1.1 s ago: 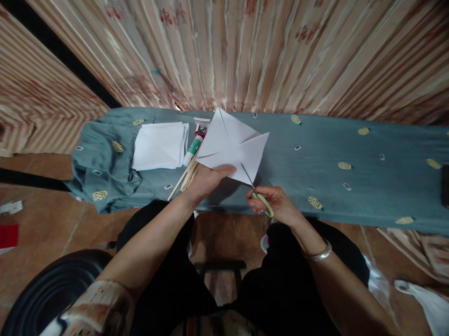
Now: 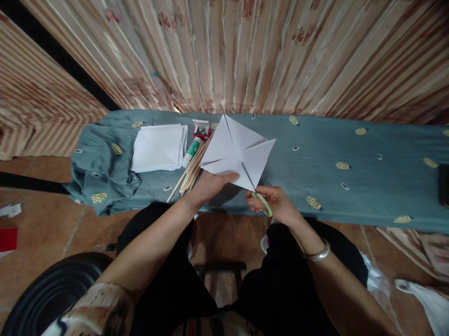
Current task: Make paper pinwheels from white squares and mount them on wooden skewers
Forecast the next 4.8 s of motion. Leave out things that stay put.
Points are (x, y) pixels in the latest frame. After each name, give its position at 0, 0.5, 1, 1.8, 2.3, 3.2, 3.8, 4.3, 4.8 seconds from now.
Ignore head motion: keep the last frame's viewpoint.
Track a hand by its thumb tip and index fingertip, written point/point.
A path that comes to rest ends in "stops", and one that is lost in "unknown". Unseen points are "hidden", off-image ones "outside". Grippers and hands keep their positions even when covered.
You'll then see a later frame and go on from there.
white paper square with diagonal cuts: (238, 153) (239, 154) (240, 155) (242, 157) (241, 155) (232, 165) (235, 171) stops
green-handled scissors: (257, 194) (258, 195) (258, 196) (258, 196) (259, 196) (290, 186) (288, 169) (280, 166) (276, 168)
white glue stick cap: (186, 161) (186, 161) (186, 161) (186, 161) (186, 161) (186, 161) (186, 161) (186, 161) (197, 167)
left hand: (239, 174)/(237, 165) (239, 175)/(238, 169) (239, 176)/(239, 169) (240, 178)/(239, 171) (240, 178)/(240, 172) (236, 181)/(234, 172) (242, 185)/(239, 179) (227, 184)/(225, 188) (192, 166)/(195, 153)
right hand: (244, 204)/(247, 201) (243, 203)/(247, 202) (243, 202)/(246, 201) (244, 200)/(246, 201) (242, 200)/(246, 202) (280, 189)/(291, 176) (288, 175)/(299, 164) (280, 172)/(287, 165) (274, 172)/(280, 163)

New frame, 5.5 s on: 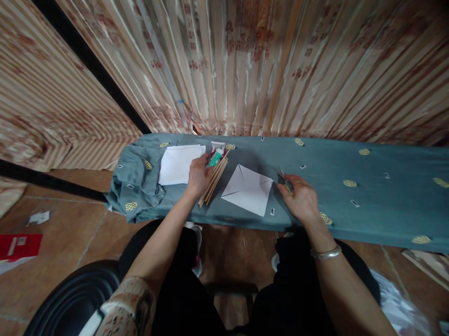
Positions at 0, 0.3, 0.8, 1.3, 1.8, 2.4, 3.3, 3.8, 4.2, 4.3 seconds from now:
green and white glue stick: (215, 160) (250, 187) (262, 191) (276, 189) (276, 190) (273, 167) (258, 181) stops
white glue stick cap: (232, 189) (241, 193) (240, 194) (205, 177) (208, 168) hidden hidden hidden hidden hidden
left hand: (212, 169)/(210, 155) (246, 191)/(245, 182) (243, 195)/(242, 182) (202, 181)/(210, 173) (208, 171)/(208, 165) (238, 198)/(251, 193) (241, 201)/(252, 196) stops
right hand: (279, 184)/(281, 177) (258, 189)/(254, 185) (265, 186)/(265, 190) (284, 182)/(277, 185) (284, 184)/(281, 185) (267, 168)/(271, 170) (250, 188)/(254, 181) stops

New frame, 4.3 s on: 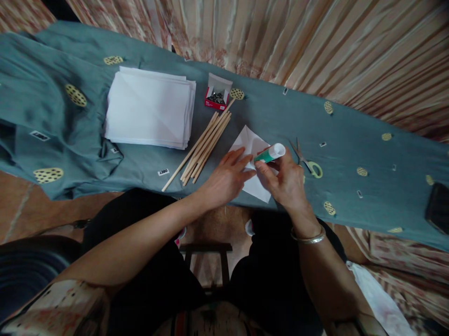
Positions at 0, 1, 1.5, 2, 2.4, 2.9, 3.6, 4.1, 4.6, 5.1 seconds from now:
green and white glue stick: (269, 155) (280, 152) (266, 152) (266, 154) (266, 154) (275, 159) (282, 169) (273, 170) (271, 171) (266, 173)
white glue stick cap: hidden (244, 158) (239, 145) (242, 150) (244, 153) (246, 157) hidden hidden hidden hidden
left hand: (240, 179)/(254, 175) (276, 163)/(269, 148) (272, 141)/(261, 134) (271, 142)/(267, 137) (275, 144)/(272, 136) (277, 167)/(276, 146) (238, 178)/(253, 176) (239, 179)/(252, 175) (241, 180)/(253, 175) (243, 179)/(252, 176)
right hand: (256, 163)/(263, 155) (276, 157)/(275, 152) (279, 163)/(270, 157) (280, 165)/(266, 170) (281, 161)/(262, 169) (294, 149)/(276, 151) (276, 173)/(281, 163) (267, 172)/(269, 164) (265, 176)/(265, 165) (267, 181)/(255, 166)

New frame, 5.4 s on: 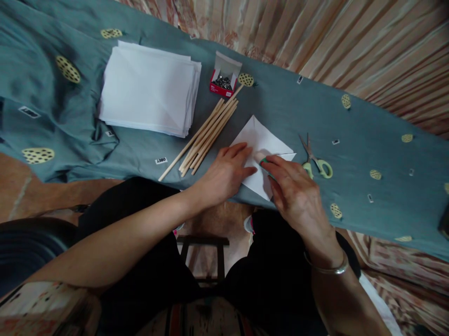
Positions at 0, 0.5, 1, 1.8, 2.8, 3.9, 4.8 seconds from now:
green and white glue stick: (266, 162) (269, 165) (265, 165) (265, 169) (271, 168) (301, 163) (278, 156)
left hand: (246, 174)/(254, 172) (249, 173)/(255, 171) (250, 174)/(254, 173) (245, 173)/(255, 173) (247, 173)/(254, 173) (239, 173)/(258, 169) (242, 128)/(245, 124)
right hand: (272, 179)/(256, 162) (269, 175)/(258, 165) (265, 175)/(254, 163) (260, 175)/(255, 159) (264, 173)/(260, 159) (310, 156)/(298, 158) (289, 155)/(278, 149)

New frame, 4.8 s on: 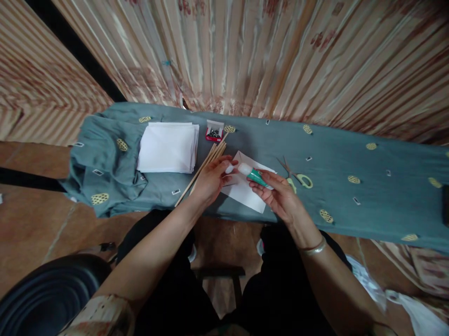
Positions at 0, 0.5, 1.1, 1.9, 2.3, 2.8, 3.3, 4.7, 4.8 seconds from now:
green and white glue stick: (256, 177) (254, 178) (256, 182) (248, 196) (245, 198) (199, 156) (203, 157) stops
white glue stick cap: (229, 169) (234, 173) (238, 179) (231, 194) (229, 198) (187, 163) (195, 167) stops
left hand: (230, 162)/(232, 159) (240, 180)/(239, 169) (236, 183)/(240, 174) (238, 201)/(238, 191) (235, 203)/(238, 193) (193, 164)/(192, 157) (203, 167)/(197, 159) (244, 202)/(245, 199) (244, 201)/(244, 199)
right hand: (261, 176)/(256, 172) (259, 180)/(257, 173) (253, 188)/(251, 178) (245, 195)/(241, 192) (244, 196)/(239, 190) (271, 190)/(266, 180) (271, 192)/(265, 185) (263, 208)/(255, 194) (261, 207)/(256, 196)

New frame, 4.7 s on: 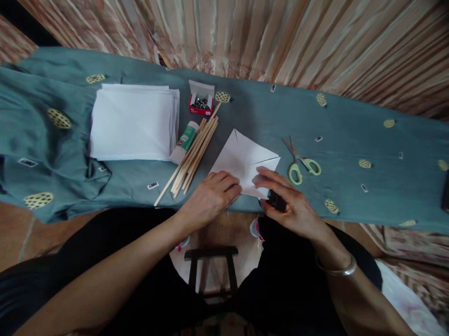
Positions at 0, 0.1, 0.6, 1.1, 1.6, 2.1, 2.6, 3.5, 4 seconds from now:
right hand: (262, 202)/(253, 186) (260, 202)/(255, 189) (254, 184)/(252, 182) (246, 177)/(246, 178) (247, 176)/(247, 178) (248, 178)/(239, 172) (246, 180)/(236, 169) (249, 177)/(239, 165) (269, 161)/(268, 150)

